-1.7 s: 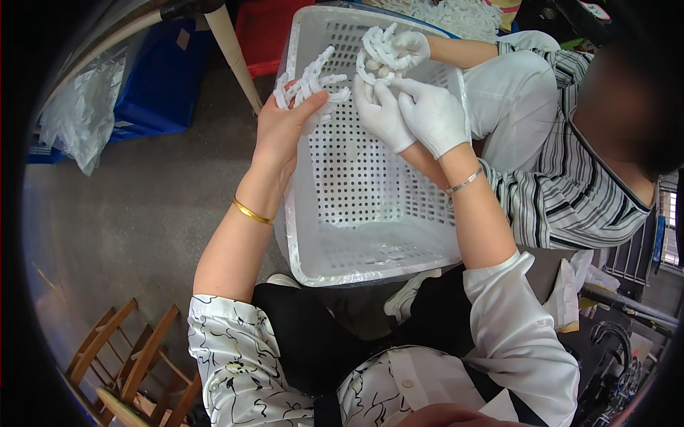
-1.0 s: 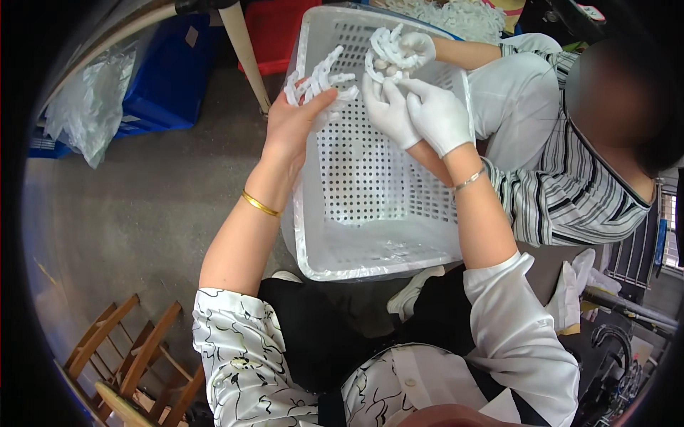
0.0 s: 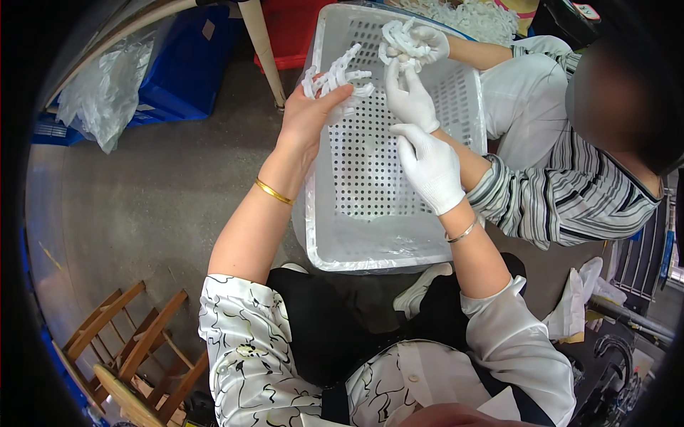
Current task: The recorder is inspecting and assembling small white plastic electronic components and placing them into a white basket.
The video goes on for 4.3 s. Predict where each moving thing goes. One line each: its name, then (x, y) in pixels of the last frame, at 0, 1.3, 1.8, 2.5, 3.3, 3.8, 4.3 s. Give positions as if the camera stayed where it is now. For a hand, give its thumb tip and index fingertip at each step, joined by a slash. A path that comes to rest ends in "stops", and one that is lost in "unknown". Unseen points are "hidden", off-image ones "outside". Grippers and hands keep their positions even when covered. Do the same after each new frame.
bunch of white plastic parts: (337, 77) (332, 54) (323, 33) (314, 27) (312, 29) (312, 32) (317, 35)
left hand: (352, 89)/(338, 75) (345, 55)/(336, 47) (338, 36)/(325, 28) (326, 29)/(311, 25) (328, 30)/(311, 25) (328, 32)/(314, 27) (332, 37)/(317, 31)
right hand: (403, 138)/(397, 133) (379, 84)/(375, 75) (354, 62)/(356, 52) (351, 62)/(348, 45) (353, 60)/(348, 46) (356, 67)/(357, 61) (355, 64)/(362, 55)

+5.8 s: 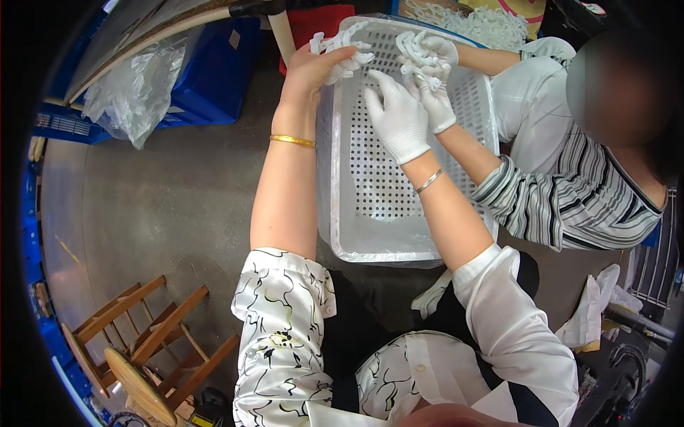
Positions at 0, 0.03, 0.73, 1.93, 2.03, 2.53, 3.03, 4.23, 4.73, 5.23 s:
left hand: (355, 51)/(344, 45) (354, 51)/(343, 44) (356, 51)/(344, 45) (365, 63)/(351, 56) (367, 64)/(352, 55) (356, 61)/(345, 53) (351, 58)/(338, 53) (358, 60)/(348, 55) stops
right hand: (371, 90)/(373, 73) (370, 90)/(373, 73) (444, 91)/(442, 80) (364, 75)/(374, 67) (365, 77)/(377, 73) (369, 101)/(375, 77) (363, 146)/(365, 145) (361, 190)/(364, 188) stops

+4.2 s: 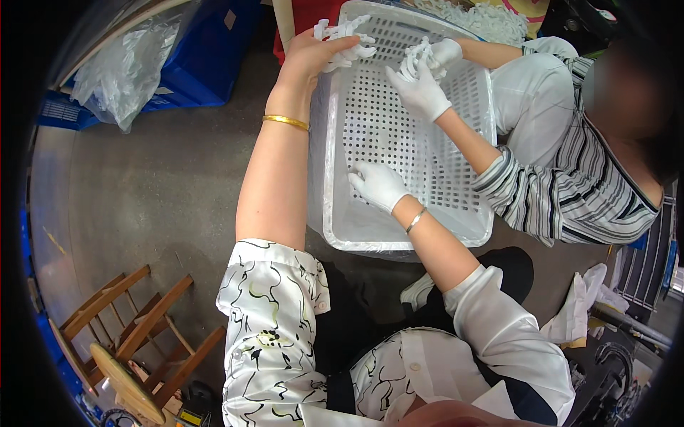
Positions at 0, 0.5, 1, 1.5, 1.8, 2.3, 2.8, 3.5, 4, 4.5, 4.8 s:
right hand: (353, 176)/(355, 174) (353, 176)/(356, 176) (354, 175)/(356, 175) (455, 73)/(454, 62) (463, 73)/(462, 65) (454, 107)/(452, 102) (451, 113)/(447, 110) (445, 114)/(442, 113) (445, 109)/(441, 109) (450, 102)/(447, 99) (454, 62)/(453, 62)

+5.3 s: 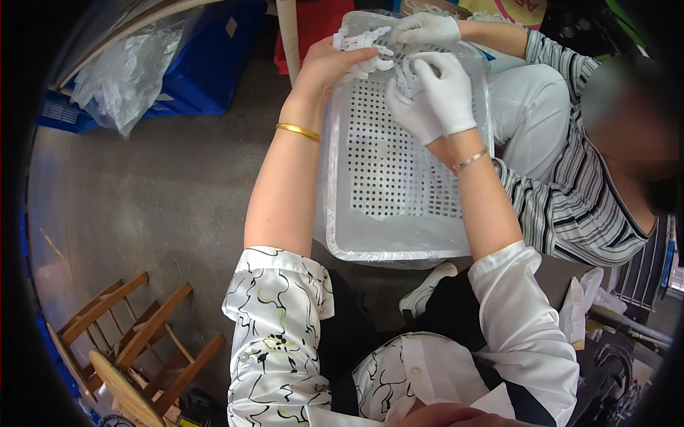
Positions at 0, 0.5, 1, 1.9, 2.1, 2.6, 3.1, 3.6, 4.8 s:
bunch of white plastic parts: (363, 49) (363, 44) (376, 52) (362, 48) (363, 48) (374, 50) (373, 54) (361, 46) (388, 57)
left hand: (380, 53)/(369, 45) (381, 46)/(367, 41) (390, 53)/(379, 45) (384, 45)/(377, 46) (382, 47)/(374, 49) (393, 51)/(385, 50) (389, 58)/(376, 46) (375, 46)/(366, 38) (406, 63)/(392, 51)
right hand: (421, 65)/(417, 60) (403, 74)/(395, 61) (430, 81)/(428, 75) (450, 62)/(432, 52) (461, 64)/(441, 55) (445, 73)/(443, 65) (386, 80)/(393, 60) (503, 90)/(492, 82) (403, 91)/(419, 79)

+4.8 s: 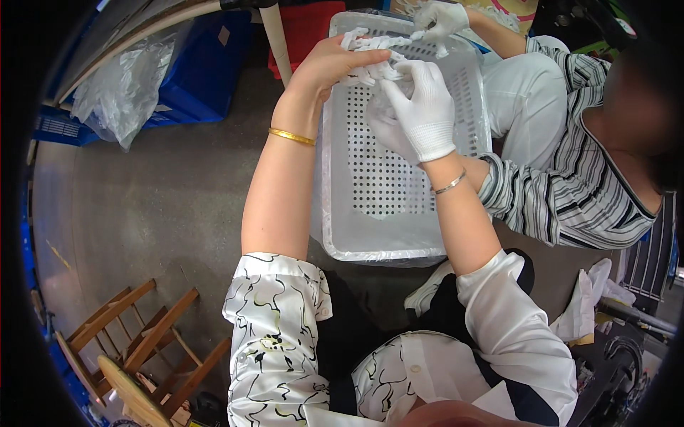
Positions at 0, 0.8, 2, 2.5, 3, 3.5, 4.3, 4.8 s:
bunch of white plastic parts: (371, 53) (357, 48) (351, 44) (345, 44) (350, 46) (420, 42) (438, 36) (421, 38)
curved white plastic piece: hidden (476, 65) (501, 50) (495, 45) (488, 48) (451, 45) hidden hidden
left hand: (387, 57)/(375, 47) (377, 48)/(370, 44) (371, 43)/(365, 41) (363, 38)/(358, 39) (368, 41)/(363, 43) (442, 43)/(432, 37) (447, 36)/(431, 28) (437, 45)/(414, 31)
right hand: (387, 85)/(402, 71) (479, 85)/(471, 76) (506, 61)/(495, 51) (501, 53)/(492, 44) (492, 60)/(482, 53) (458, 59)/(456, 36) (485, 106)/(485, 86) (481, 127)/(479, 106)

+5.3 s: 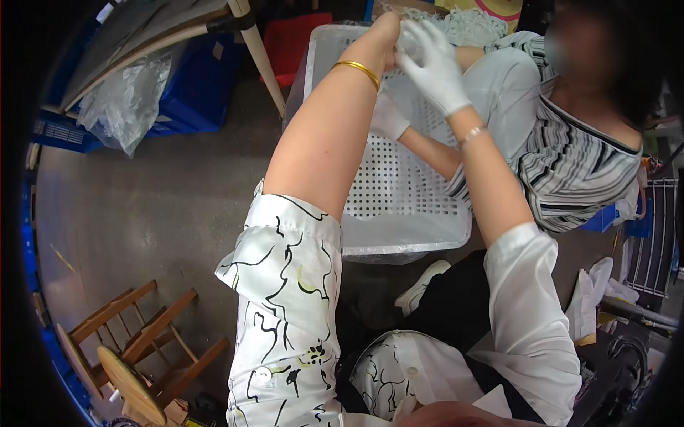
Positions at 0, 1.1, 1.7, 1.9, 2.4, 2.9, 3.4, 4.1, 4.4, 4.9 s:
bunch of white plastic parts: hidden (386, 75) (386, 75) (386, 75) (386, 75) (379, 93) (354, 117) (362, 136) (364, 141) hidden
left hand: (404, 22)/(418, 28) (353, 60)/(353, 61) (315, 313)/(400, 327) (277, 302)/(359, 325) (298, 100)/(340, 131) (369, 149)/(355, 133) (371, 140)/(335, 106) (342, 137)/(343, 115) (322, 148)/(323, 143) (323, 143)/(323, 138)
right hand: (407, 51)/(417, 25) (437, 91)/(434, 89) (426, 105)/(421, 93) (420, 90)/(417, 81) (424, 88)/(419, 83) (409, 67)/(394, 75) (353, 97)/(354, 111) (356, 123)/(358, 133) (375, 126)/(370, 129) (342, 200)/(344, 199)

